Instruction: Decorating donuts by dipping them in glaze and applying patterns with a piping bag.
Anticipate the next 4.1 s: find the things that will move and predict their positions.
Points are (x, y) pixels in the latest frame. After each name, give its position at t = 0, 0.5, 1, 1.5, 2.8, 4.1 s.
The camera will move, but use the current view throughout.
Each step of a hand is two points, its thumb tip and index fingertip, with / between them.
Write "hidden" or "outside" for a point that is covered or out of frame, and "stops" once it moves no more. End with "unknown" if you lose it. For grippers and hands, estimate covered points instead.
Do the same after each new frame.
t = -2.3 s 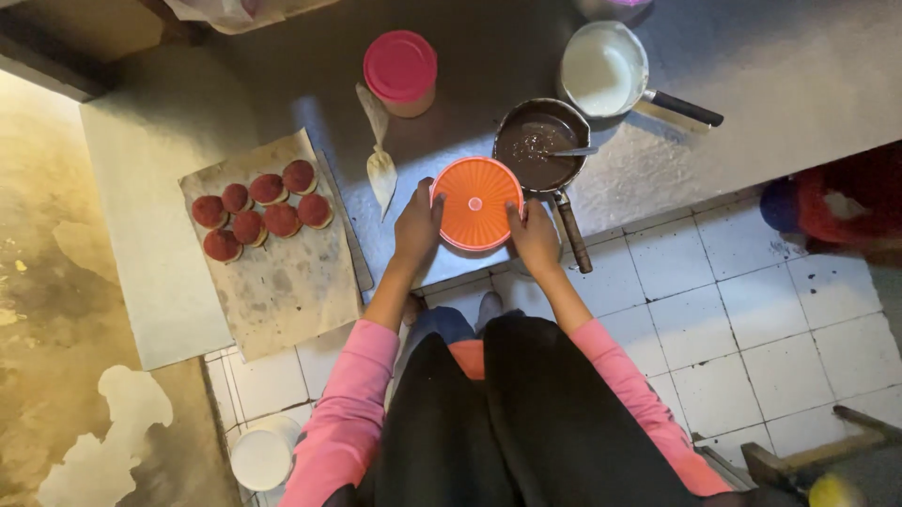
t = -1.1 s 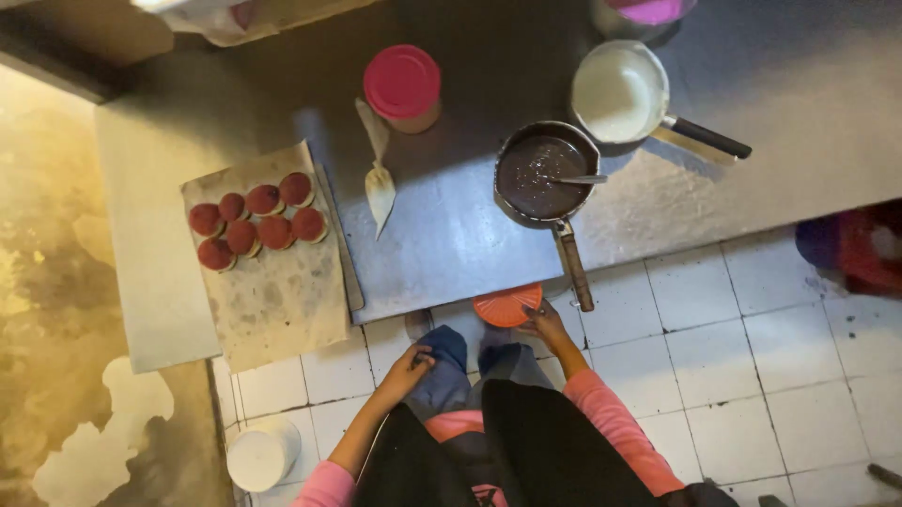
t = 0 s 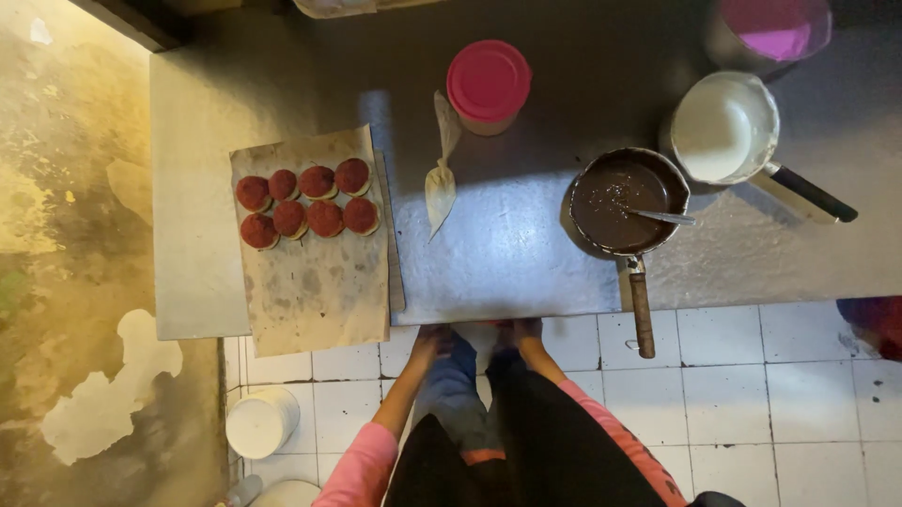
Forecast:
piping bag of white icing: (441, 175) (441, 175) (441, 175) (441, 175) (470, 203) (332, 115)
left hand: (445, 326)/(448, 320) (461, 298)/(463, 291) (462, 303)/(462, 294) (474, 354)/(474, 341) (453, 204)/(454, 185) (254, 263)/(237, 250)
right hand: (511, 303)/(516, 301) (513, 292)/(515, 287) (511, 313)/(510, 306) (625, 386)/(618, 385) (477, 166)/(468, 177) (335, 67)/(338, 109)

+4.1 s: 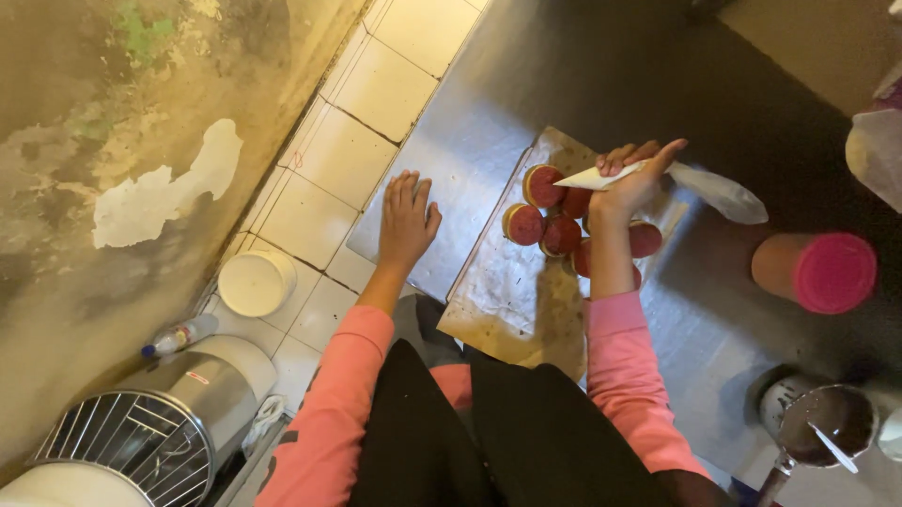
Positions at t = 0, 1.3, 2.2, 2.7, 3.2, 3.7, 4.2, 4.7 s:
piping bag of white icing: (637, 170) (625, 160) (614, 156) (639, 177) (662, 195) (658, 193) (660, 185) (672, 195)
right hand: (688, 147)/(641, 165) (660, 122)/(623, 155) (642, 116)/(612, 154) (675, 144)/(639, 176) (715, 171)/(676, 186) (700, 160)/(664, 187) (704, 150)/(667, 179) (718, 160)/(682, 188)

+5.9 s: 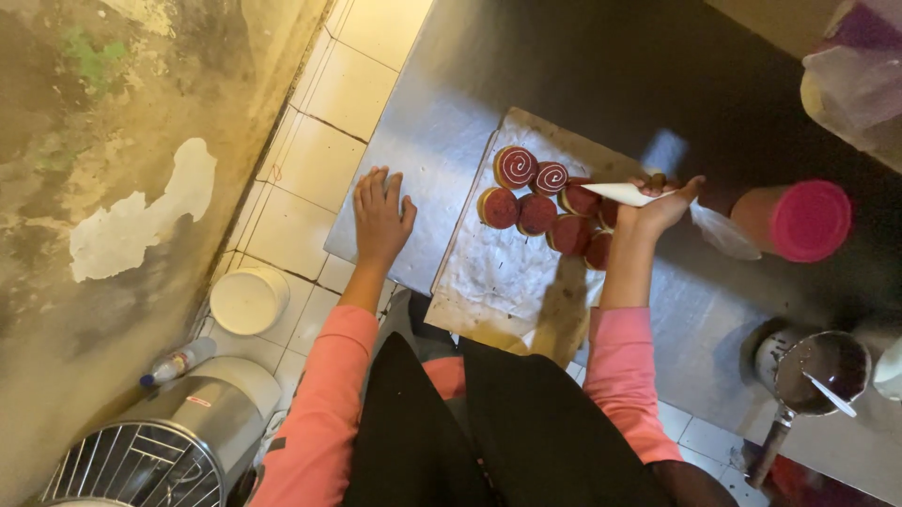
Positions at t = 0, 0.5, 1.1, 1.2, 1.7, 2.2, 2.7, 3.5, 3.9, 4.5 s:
piping bag of white icing: (657, 197) (665, 197) (661, 187) (657, 191) (675, 188) (659, 204) (668, 211) (693, 222) (690, 210) (705, 201)
right hand: (710, 179)/(673, 187) (717, 170)/(674, 195) (709, 159)/(671, 186) (704, 162)/(667, 189) (723, 159)/(683, 181) (704, 172)/(667, 203) (720, 188)/(681, 200) (745, 203)/(715, 200) (746, 185)/(701, 203) (759, 174)/(719, 187)

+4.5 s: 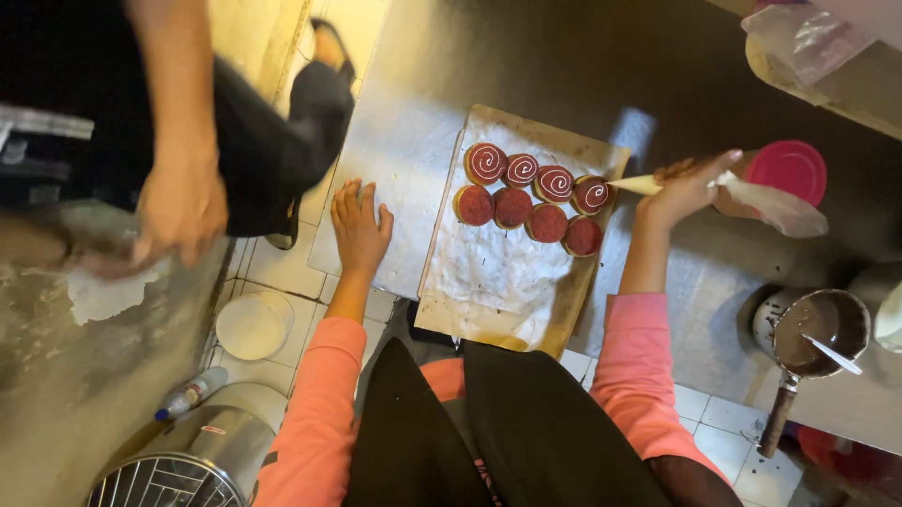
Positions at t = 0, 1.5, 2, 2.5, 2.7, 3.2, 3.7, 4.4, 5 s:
piping bag of white icing: (688, 183) (585, 193) (547, 187) (540, 181) (542, 197) (528, 176) (563, 194) (596, 199) (601, 195)
right hand: (739, 152)/(701, 168) (627, 158)/(596, 187) (571, 147)/(548, 182) (559, 141)/(540, 174) (557, 155)/(540, 186) (539, 137)/(525, 175) (587, 157)/(565, 191) (634, 166)/(603, 197) (631, 158)/(603, 192)

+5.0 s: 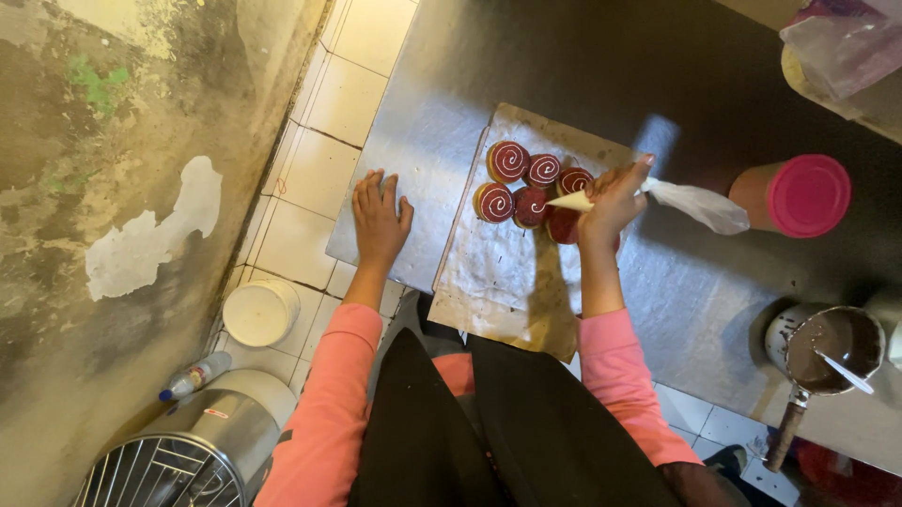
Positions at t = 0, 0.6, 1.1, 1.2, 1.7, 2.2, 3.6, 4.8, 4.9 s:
piping bag of white icing: (619, 194) (616, 204) (578, 180) (576, 190) (646, 224) (646, 214) (637, 202) (679, 243) (677, 239)
right hand: (650, 156)/(621, 191) (642, 165)/(618, 196) (600, 140)/(582, 176) (595, 148)/(579, 184) (682, 191)/(657, 216) (685, 183)/(651, 213) (676, 169)/(644, 199) (727, 219)/(685, 243) (723, 213)/(682, 239)

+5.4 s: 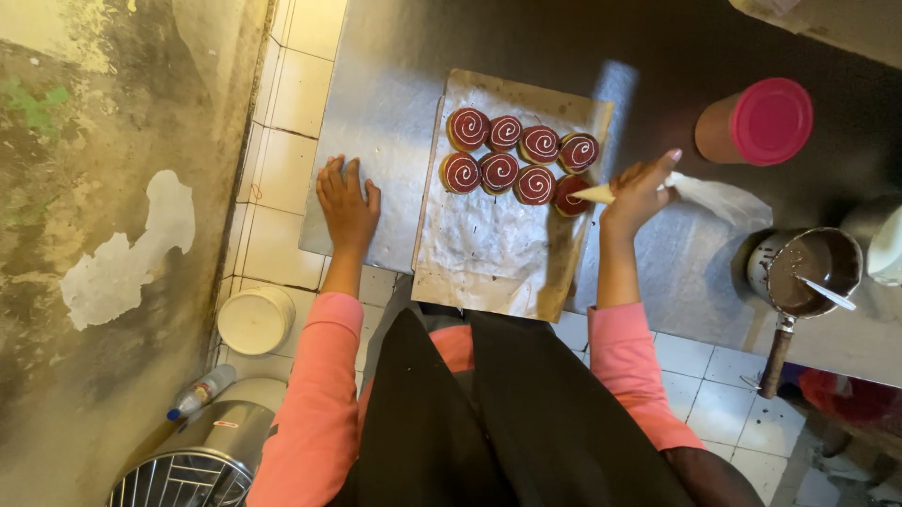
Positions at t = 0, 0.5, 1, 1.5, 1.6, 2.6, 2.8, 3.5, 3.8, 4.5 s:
piping bag of white icing: (643, 189) (644, 211) (670, 191) (666, 232) (694, 227) (739, 145) (745, 146) (764, 150) (749, 139) (805, 148)
wooden-handled saucepan of chocolate glaze: (813, 272) (813, 272) (813, 272) (813, 272) (813, 272) (813, 272) (813, 272) (813, 272) (813, 272) (766, 254)
left hand: (367, 181)/(355, 161) (366, 183)/(354, 162) (367, 181)/(354, 159) (374, 171)/(362, 147) (372, 167)/(360, 143) (349, 158)/(338, 136) (544, 144)/(553, 117) (729, 150)/(746, 133) (728, 139)/(736, 113) (716, 210)/(738, 196)
right hand: (681, 153)/(651, 183) (679, 173)/(652, 201) (709, 167)/(684, 173) (686, 220)/(671, 209) (722, 211)/(697, 194) (766, 133)/(756, 115) (759, 129)/(753, 107) (764, 150)/(743, 130) (811, 291)/(805, 276) (699, 315)/(704, 312)

